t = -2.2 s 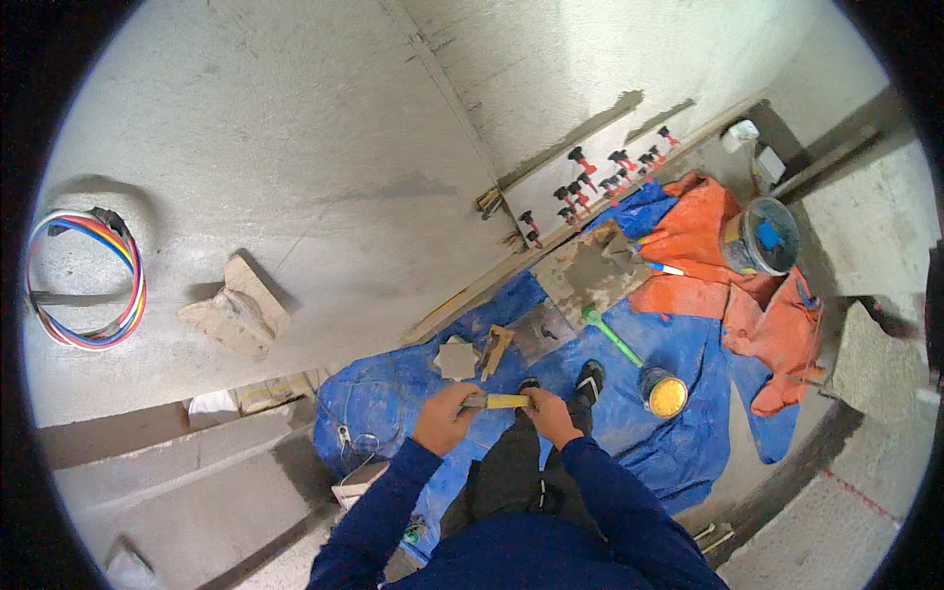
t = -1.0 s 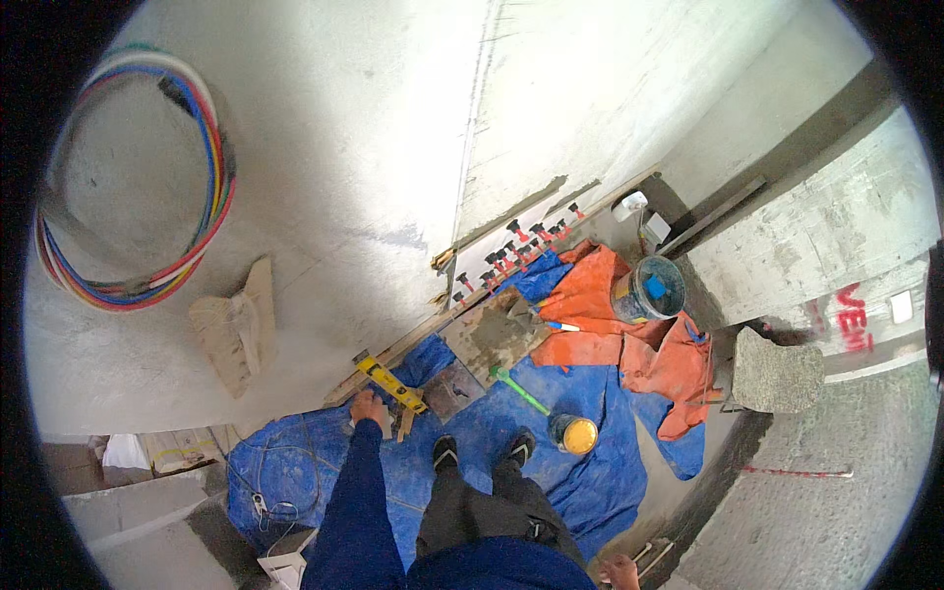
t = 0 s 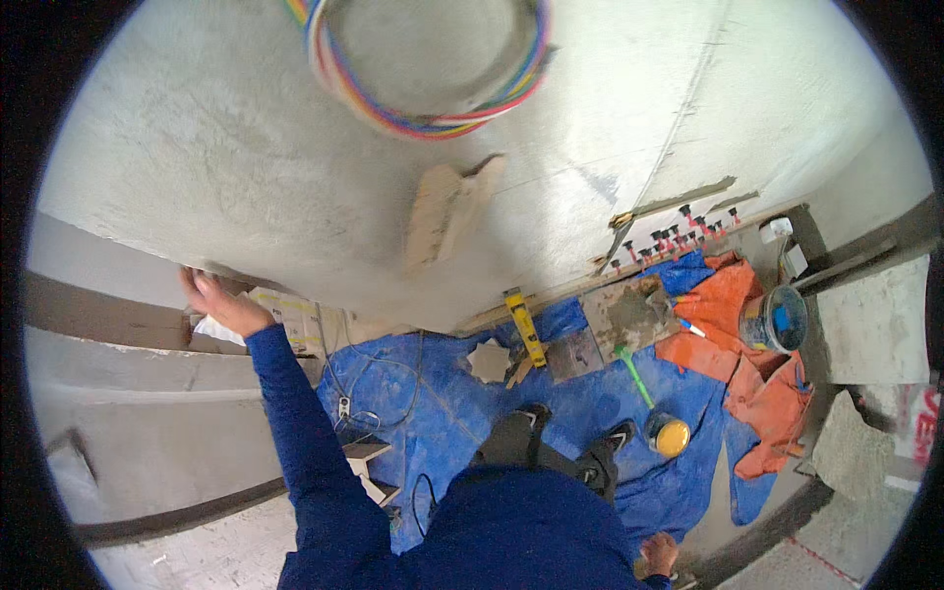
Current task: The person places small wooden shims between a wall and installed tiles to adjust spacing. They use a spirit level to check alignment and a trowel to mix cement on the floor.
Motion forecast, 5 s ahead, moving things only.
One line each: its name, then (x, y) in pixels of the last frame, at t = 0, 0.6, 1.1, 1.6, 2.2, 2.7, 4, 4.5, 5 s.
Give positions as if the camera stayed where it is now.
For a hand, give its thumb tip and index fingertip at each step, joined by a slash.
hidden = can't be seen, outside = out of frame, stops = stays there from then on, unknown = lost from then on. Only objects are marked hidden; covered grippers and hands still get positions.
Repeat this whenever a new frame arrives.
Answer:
left hand: (209, 283)/(193, 272) (214, 240)/(204, 229) (228, 255)/(198, 207) (244, 246)/(176, 200) (253, 239)/(193, 191) (256, 235)/(196, 182) (249, 250)/(192, 201) (269, 239)/(216, 191) (231, 241)/(187, 223)
right hand: (658, 533)/(657, 531) (598, 528)/(607, 523) (440, 515)/(436, 515) (378, 444)/(389, 449) (365, 450)/(372, 456) (370, 447)/(377, 453) (376, 459)/(382, 465) (395, 478)/(402, 483) (507, 540)/(510, 538)

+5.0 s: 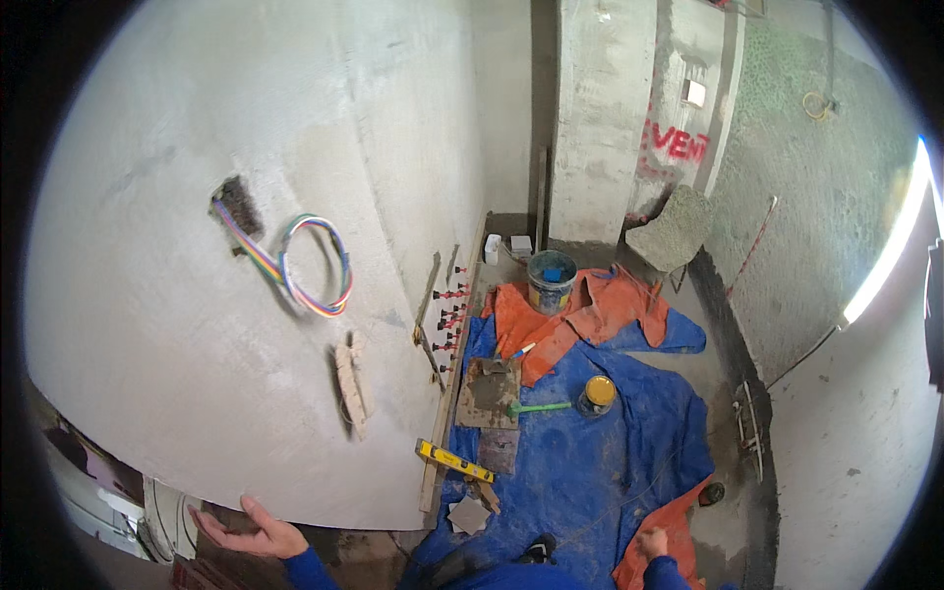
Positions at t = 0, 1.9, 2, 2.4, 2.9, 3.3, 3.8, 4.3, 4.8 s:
trowel with orange handle: (499, 358) (499, 358) (499, 358) (499, 358) (499, 358) (499, 358) (499, 358) (497, 360) (549, 362)
left hand: (243, 498)/(194, 508) (506, 485)/(497, 489) (543, 403)/(536, 408) (585, 384)/(580, 397) (599, 422)/(603, 427) (607, 388)/(610, 396) stops
right hand: (638, 537)/(638, 536) (599, 322)/(598, 323) (598, 315)/(598, 318) (587, 311)/(584, 315) (570, 320)/(569, 320) (534, 351)/(531, 351) (525, 366)/(518, 366) (507, 357)/(505, 358) (565, 360)/(550, 363)

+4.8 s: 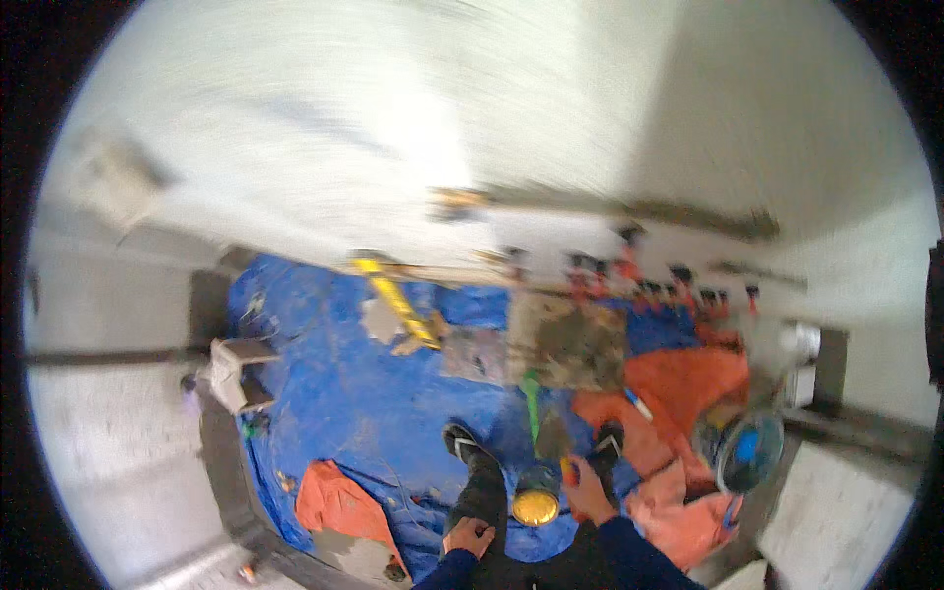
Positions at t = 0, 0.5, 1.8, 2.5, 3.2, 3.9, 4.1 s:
trowel with orange handle: (565, 460) (356, 398) (232, 229) (390, 136) (369, 173) (349, 141) (353, 140)
left hand: (494, 530)/(486, 529) (361, 517)/(361, 514) (239, 216)/(246, 217) (293, 178)/(299, 186) (286, 171)/(290, 174) (289, 169)/(293, 171) (293, 163)/(296, 166)
right hand: (563, 485)/(571, 457) (384, 436)/(395, 418) (226, 265)/(248, 259) (379, 156)/(391, 152) (362, 193)/(372, 184) (344, 155)/(353, 151) (354, 154)/(365, 147)

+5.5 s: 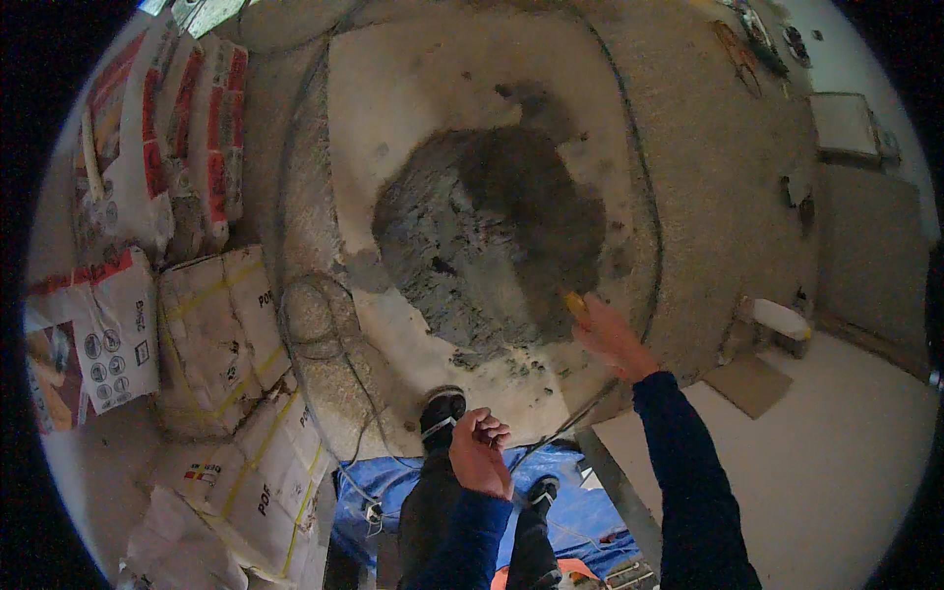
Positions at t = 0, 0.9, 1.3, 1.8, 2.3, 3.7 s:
trowel with orange handle: (568, 296) (592, 257) (536, 327) (440, 356) (516, 300) (561, 301)
left hand: (467, 413)/(478, 419) (457, 423)/(470, 425) (458, 427)/(473, 423) (421, 436)/(437, 438) (438, 449)/(454, 446) (433, 430)/(451, 430)
right hand: (578, 326)/(583, 308) (611, 280)/(612, 260) (531, 363)/(538, 334) (416, 387)/(424, 384) (500, 337)/(513, 320) (561, 327)/(574, 306)

